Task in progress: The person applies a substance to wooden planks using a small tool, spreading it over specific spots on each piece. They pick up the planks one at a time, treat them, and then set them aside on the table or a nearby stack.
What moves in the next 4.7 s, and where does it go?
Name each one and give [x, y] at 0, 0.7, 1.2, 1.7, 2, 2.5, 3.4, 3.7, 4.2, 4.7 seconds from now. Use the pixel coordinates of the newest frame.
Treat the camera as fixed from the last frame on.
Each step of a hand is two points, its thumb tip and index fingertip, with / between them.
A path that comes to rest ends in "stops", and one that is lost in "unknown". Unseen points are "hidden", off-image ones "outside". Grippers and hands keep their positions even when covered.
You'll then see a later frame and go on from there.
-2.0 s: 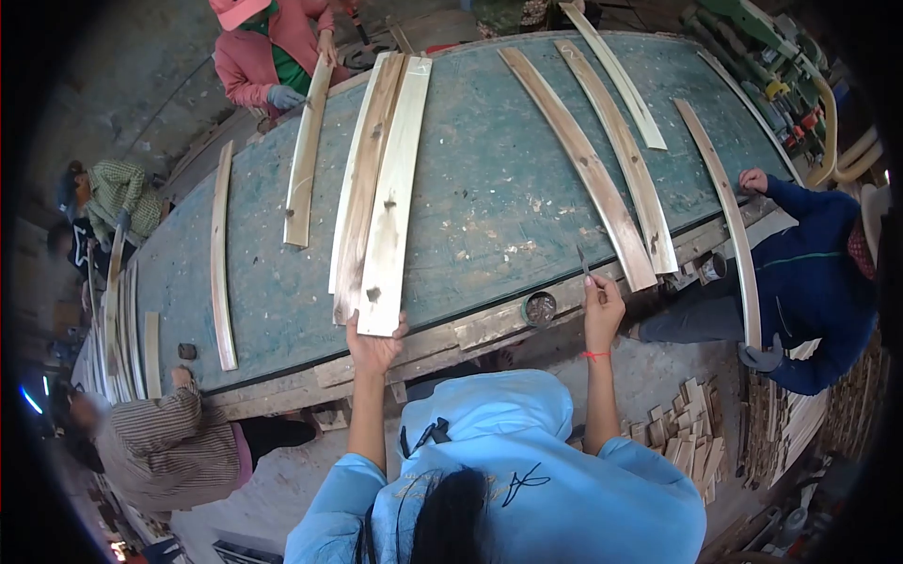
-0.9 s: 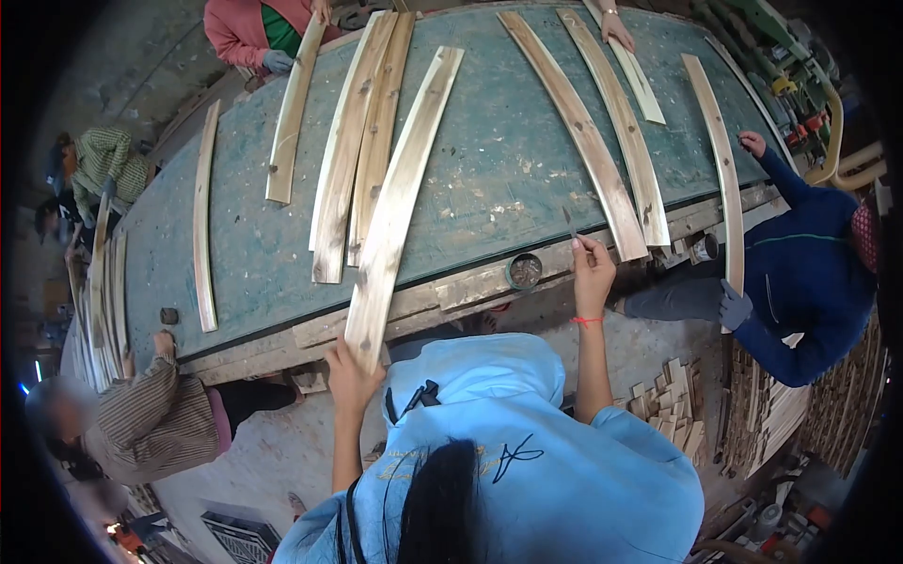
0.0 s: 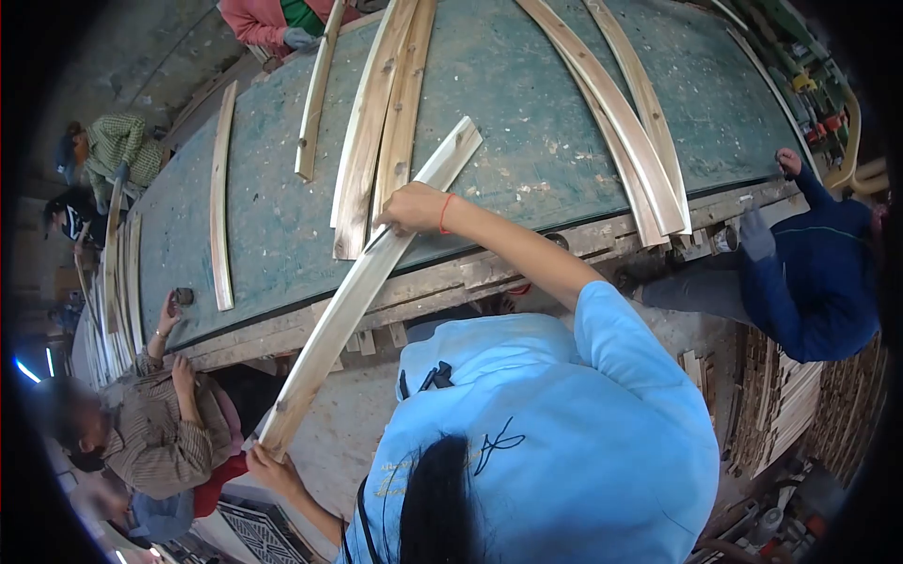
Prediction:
pale wooden plank with knots: [360, 282] [301, 130] [440, 199] [460, 193] [459, 200] [457, 201] [454, 204] [453, 205] [462, 206] [466, 206]
thin metal putty knife: [380, 235] [445, 137] [490, 200] [580, 260] [556, 252] [559, 254] [489, 295] [507, 306] [502, 303] [501, 310]
left hand: [277, 456]/[251, 443] [433, 278]/[406, 245] [439, 330]/[440, 300] [431, 288]/[470, 288] [426, 283]/[470, 290] [424, 281]/[468, 289] [409, 261]/[459, 256] [406, 261]/[456, 255] [416, 265]/[463, 259] [427, 268]/[474, 266]
right hand: [400, 228]/[386, 223] [369, 186]/[376, 170] [456, 191]/[461, 198] [594, 258]/[601, 259] [567, 250]/[569, 253] [570, 255]/[575, 253] [516, 311]/[515, 303] [543, 316]/[540, 311] [533, 320]/[526, 311] [530, 313]/[528, 305]

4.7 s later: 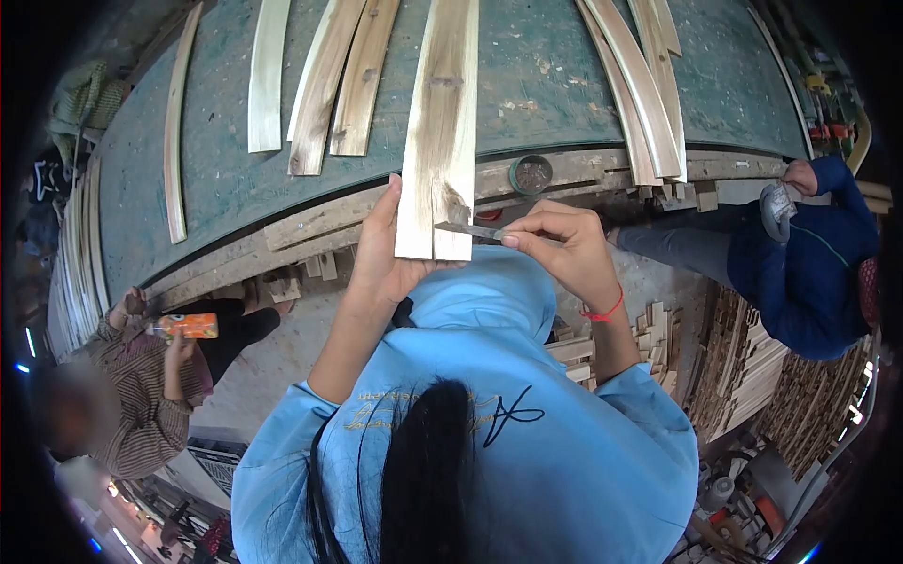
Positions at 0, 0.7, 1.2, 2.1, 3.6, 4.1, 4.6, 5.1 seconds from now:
pale wooden plank with knots: [443, 107] [443, 108] [437, 102] [432, 101] [425, 103] stops
thin metal putty knife: [477, 231] [487, 205] [490, 219] [481, 207] [481, 200] [449, 201] [459, 219] [449, 214]
left hand: [390, 177]/[447, 178] [386, 180]/[446, 180] [381, 174]/[446, 175] [371, 172]/[435, 170] [370, 175]/[428, 173] [366, 178]/[426, 178] [362, 177]/[419, 174] [361, 177]/[417, 175]
right hand: [513, 238]/[511, 227] [511, 205]/[513, 197] [520, 220]/[520, 211] [522, 219]/[517, 211] [505, 219]/[505, 207] [479, 202]/[485, 199] [483, 221]/[488, 216] [467, 219]/[477, 217]

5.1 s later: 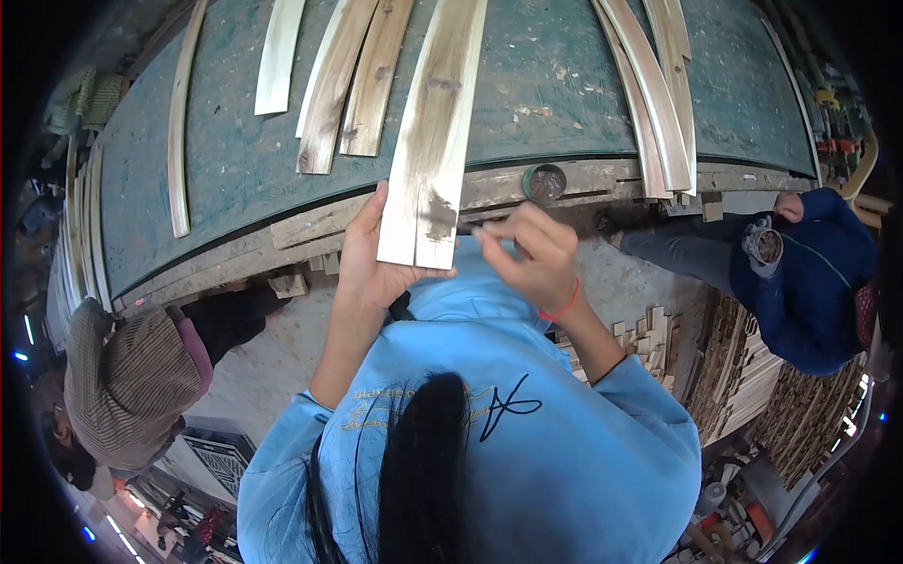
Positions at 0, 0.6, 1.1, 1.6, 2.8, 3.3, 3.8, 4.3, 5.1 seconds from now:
pale wooden plank with knots: [437, 113] [426, 112] [425, 115] [417, 77] [396, 108] [389, 140] [411, 74] [420, 36] [350, 69]
thin metal putty knife: [467, 228] [441, 227] [523, 166] [550, 203] [336, 203] [274, 204] [308, 172] [421, 128] [341, 138]
left hand: [377, 185]/[434, 185] [368, 185]/[425, 186] [387, 200]/[431, 210] [392, 222]/[405, 221] [397, 256]/[345, 226] [407, 246]/[352, 214] [416, 222]/[361, 194] [408, 216]/[359, 188] [162, 392]/[161, 334]
right hand: [484, 234]/[495, 233] [474, 231]/[484, 229] [539, 191]/[549, 189] [557, 219]/[561, 218] [359, 211]/[373, 207] [292, 206]/[307, 195] [325, 173]/[335, 169] [436, 139]/[445, 139] [355, 141]/[364, 145]

